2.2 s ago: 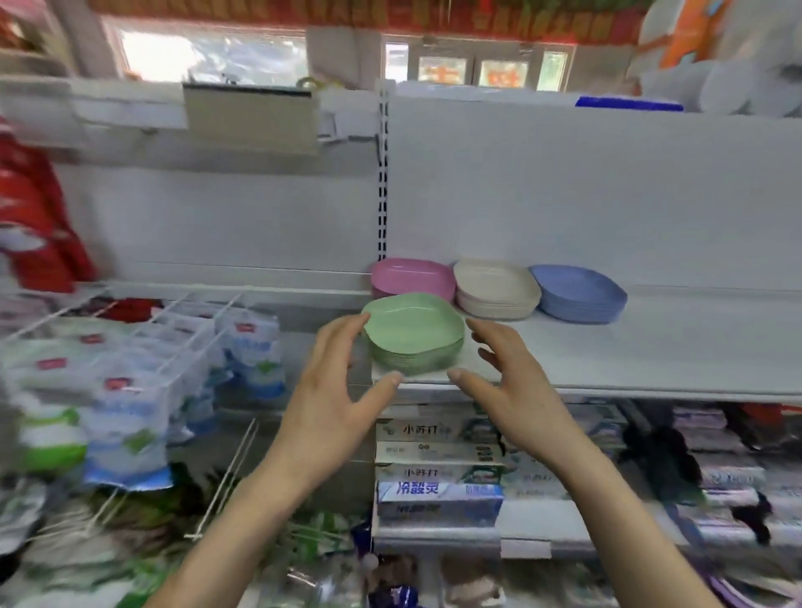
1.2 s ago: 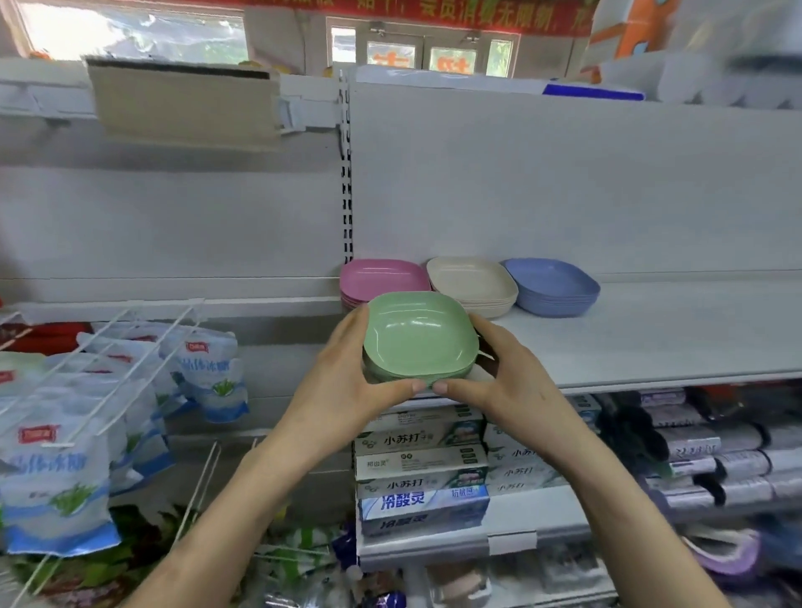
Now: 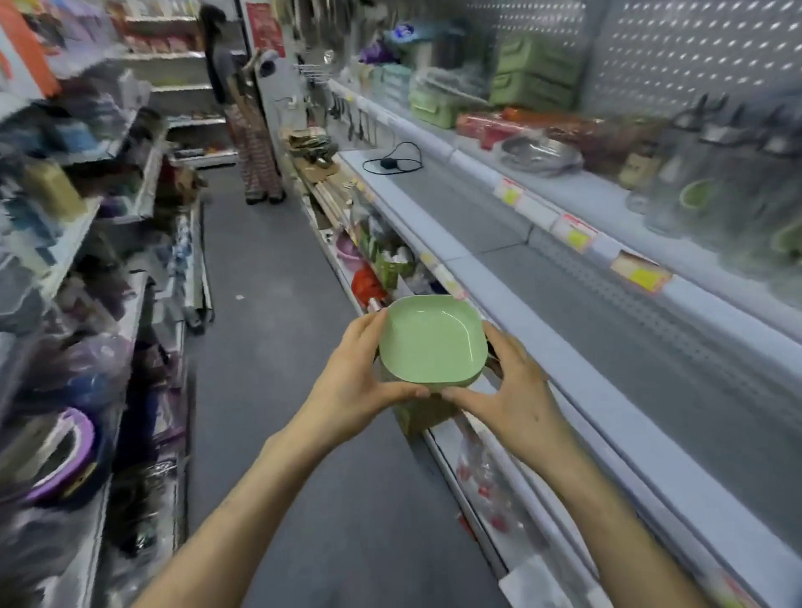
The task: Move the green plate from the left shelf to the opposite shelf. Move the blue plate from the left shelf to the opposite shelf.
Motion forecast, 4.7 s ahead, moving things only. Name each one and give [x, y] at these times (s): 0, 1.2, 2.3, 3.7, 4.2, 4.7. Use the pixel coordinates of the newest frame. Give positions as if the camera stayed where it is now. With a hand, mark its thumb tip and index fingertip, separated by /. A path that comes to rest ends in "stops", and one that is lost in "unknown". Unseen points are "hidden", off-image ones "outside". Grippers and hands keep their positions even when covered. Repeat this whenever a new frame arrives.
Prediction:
stack of green plates: [434, 340] [791, 519] [775, 533] hidden hidden hidden
left hand: [434, 392]/[407, 306] [751, 541]/[782, 474] [737, 558]/[762, 493] [255, 381]/[227, 348] outside unknown
right hand: [439, 393]/[467, 316] [765, 566]/outside [780, 590]/outside [311, 359]/[311, 311] outside unknown

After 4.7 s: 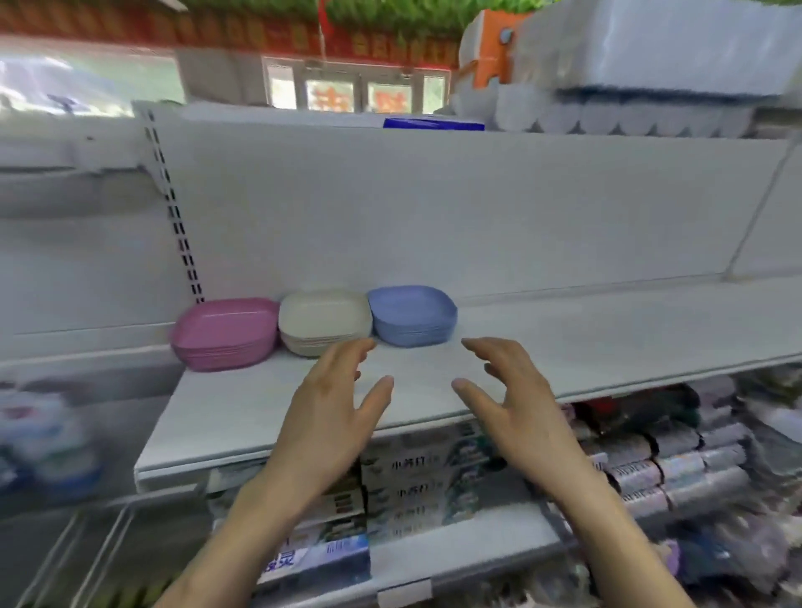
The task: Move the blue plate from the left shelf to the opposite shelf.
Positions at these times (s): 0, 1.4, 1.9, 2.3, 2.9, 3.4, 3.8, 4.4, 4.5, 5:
stack of periwinkle blue plates: [412, 315] [433, 304] [593, 325] outside hidden hidden hidden hidden hidden hidden
left hand: [388, 377]/[377, 338] [427, 332]/[409, 299] [584, 365]/[569, 303] outside unknown
right hand: [460, 380]/[464, 342] [453, 331]/[452, 296] [604, 366]/[631, 321] outside unknown

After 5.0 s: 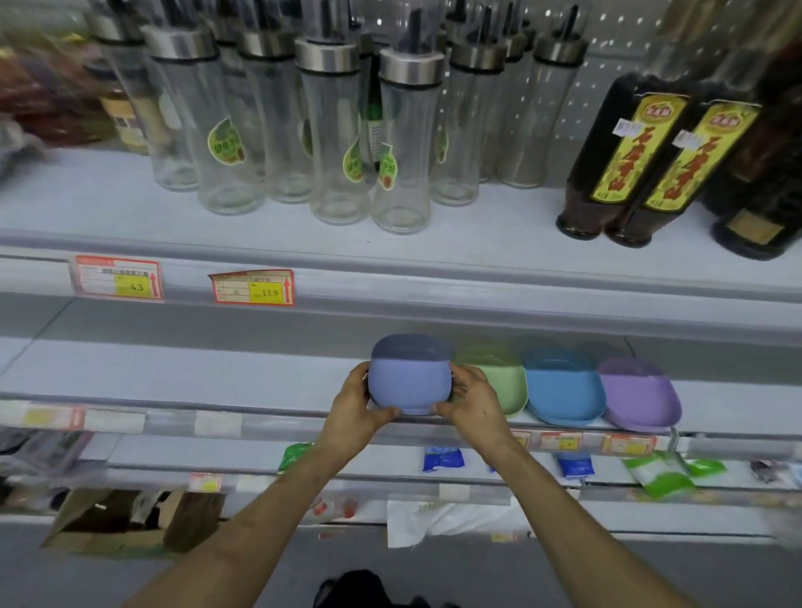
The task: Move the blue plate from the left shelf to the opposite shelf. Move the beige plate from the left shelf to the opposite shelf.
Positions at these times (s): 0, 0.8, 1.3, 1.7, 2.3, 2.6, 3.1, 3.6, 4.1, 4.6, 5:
left hand: [403, 410]/[380, 365] [382, 391]/[350, 352] [270, 551]/[195, 522] unknown
right hand: [428, 412]/[434, 370] [434, 399]/[440, 359] [293, 508]/[268, 466] unknown

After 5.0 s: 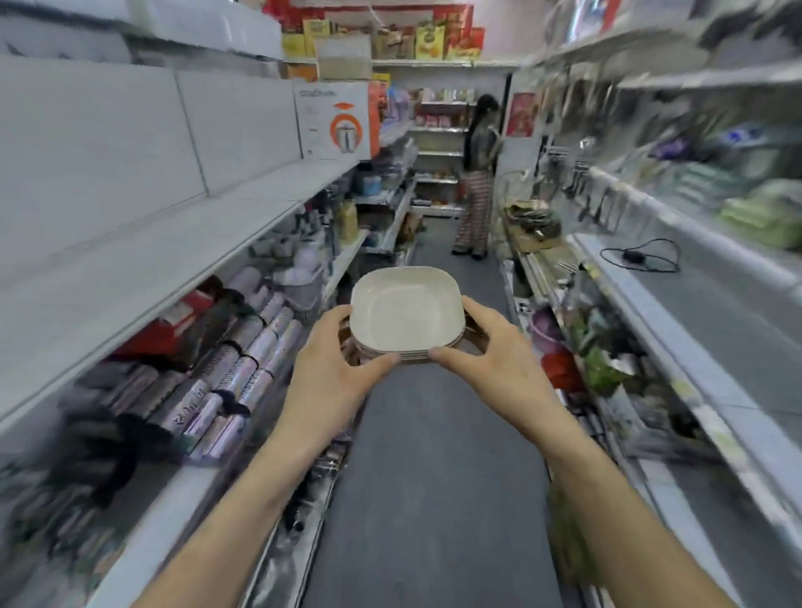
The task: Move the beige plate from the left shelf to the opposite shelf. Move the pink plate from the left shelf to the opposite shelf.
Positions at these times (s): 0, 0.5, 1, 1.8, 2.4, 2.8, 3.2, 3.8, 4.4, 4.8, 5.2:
stack of beige plates: [406, 312] [715, 420] outside outside outside outside outside outside stops
left hand: [399, 361]/[365, 313] [694, 467]/[656, 400] outside outside outside outside outside outside [731, 480]/[703, 434] [403, 387]/[373, 352] outside
right hand: [429, 350]/[445, 292] [750, 480]/[779, 420] outside outside outside outside outside outside [775, 485]/[764, 461] [446, 367]/[438, 342] outside

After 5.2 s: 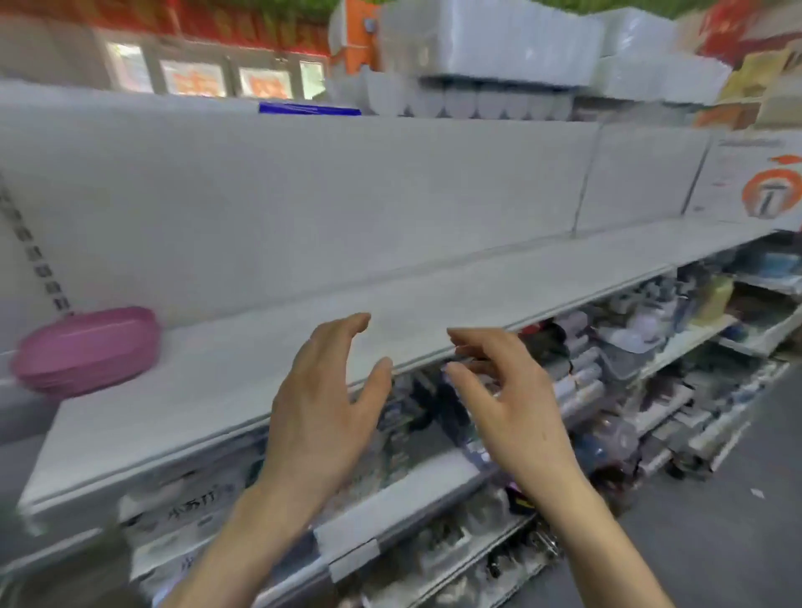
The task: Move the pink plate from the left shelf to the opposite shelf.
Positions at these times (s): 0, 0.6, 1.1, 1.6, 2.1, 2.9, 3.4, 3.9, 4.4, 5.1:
stack of pink plates: [88, 351] [88, 351] [73, 347] [73, 334] [226, 313] outside outside hidden hidden hidden
left hand: [384, 358]/[370, 313] [66, 420]/[9, 382] [62, 377]/[27, 348] [78, 365]/[53, 314] [230, 344]/[216, 292] outside outside unknown
right hand: [456, 364]/[452, 331] [196, 365]/[181, 333] [116, 355]/[106, 331] [121, 353]/[120, 324] [256, 340]/[260, 304] outside outside unknown

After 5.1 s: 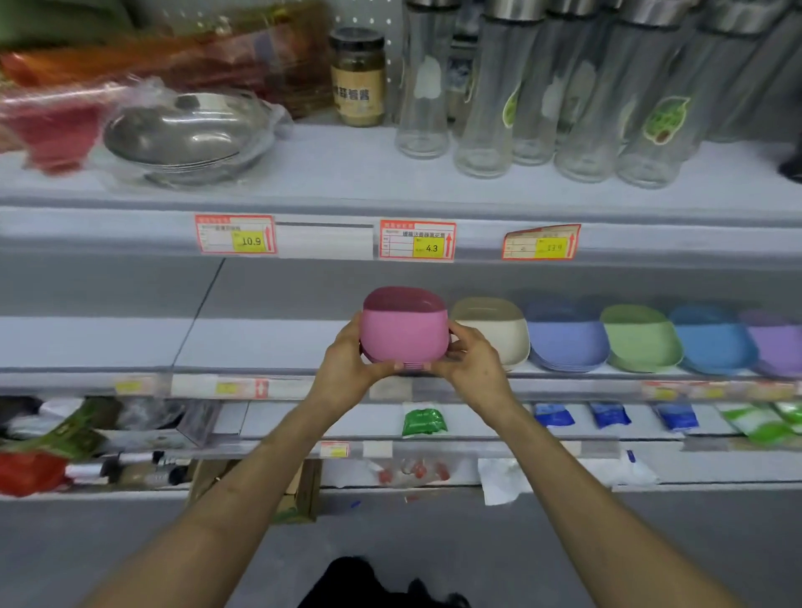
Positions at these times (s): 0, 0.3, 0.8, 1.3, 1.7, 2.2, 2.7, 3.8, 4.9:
left hand: [405, 364]/[384, 310] [407, 366]/[385, 314] [414, 367]/[392, 321] [409, 365]/[389, 321] [409, 355]/[388, 319] [399, 359]/[386, 339] [409, 357]/[389, 347] [546, 365]/[523, 343] [587, 366]/[554, 363]
right hand: [421, 364]/[431, 324] [425, 368]/[435, 326] [434, 369]/[433, 338] [442, 366]/[439, 348] [462, 355]/[468, 332] [500, 361]/[503, 348] [488, 358]/[504, 353] [627, 368]/[644, 357] [653, 368]/[665, 356]

